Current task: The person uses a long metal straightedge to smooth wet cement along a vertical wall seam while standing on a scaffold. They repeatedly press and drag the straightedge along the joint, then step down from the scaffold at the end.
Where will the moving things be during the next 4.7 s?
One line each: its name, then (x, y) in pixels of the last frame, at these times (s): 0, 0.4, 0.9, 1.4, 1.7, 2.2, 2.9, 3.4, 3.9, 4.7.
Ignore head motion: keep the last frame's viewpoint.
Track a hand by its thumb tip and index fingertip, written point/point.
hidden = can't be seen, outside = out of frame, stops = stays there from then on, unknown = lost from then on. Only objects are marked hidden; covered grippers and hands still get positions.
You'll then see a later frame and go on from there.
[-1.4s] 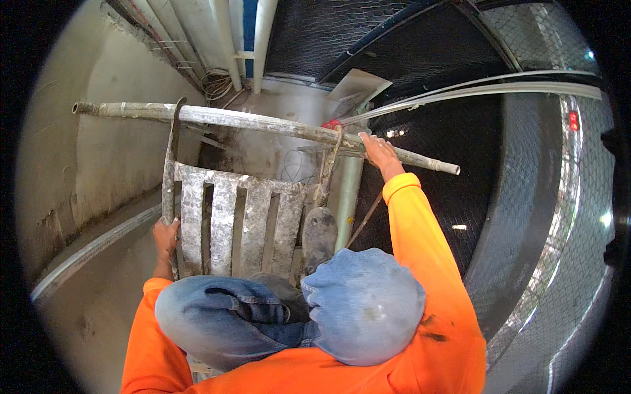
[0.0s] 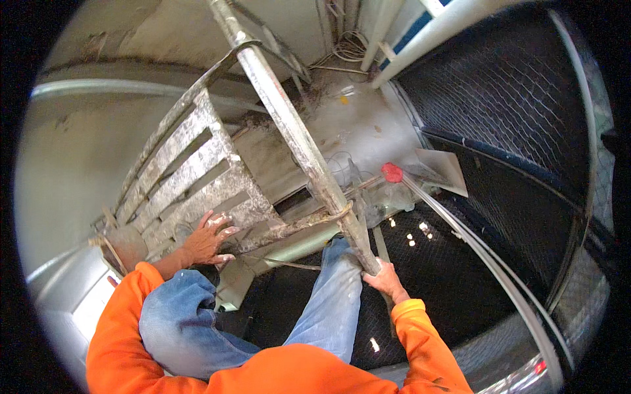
left hand: (232, 256)/(232, 225) (251, 254)/(244, 228) (249, 257)/(242, 239) (253, 252)/(242, 240) (255, 247)/(246, 236) (257, 243)/(241, 235) (253, 253)/(234, 242) (242, 229)/(221, 220) (251, 187)/(242, 187) (266, 196)/(266, 202)
right hand: (364, 274)/(369, 264) (367, 274)/(373, 267) (367, 282)/(375, 267) (376, 276)/(386, 266) (377, 264)/(391, 253) (356, 259)/(358, 260) (368, 204)/(360, 208) (363, 221)/(360, 212) (348, 174)/(348, 173) (302, 93)/(304, 94)

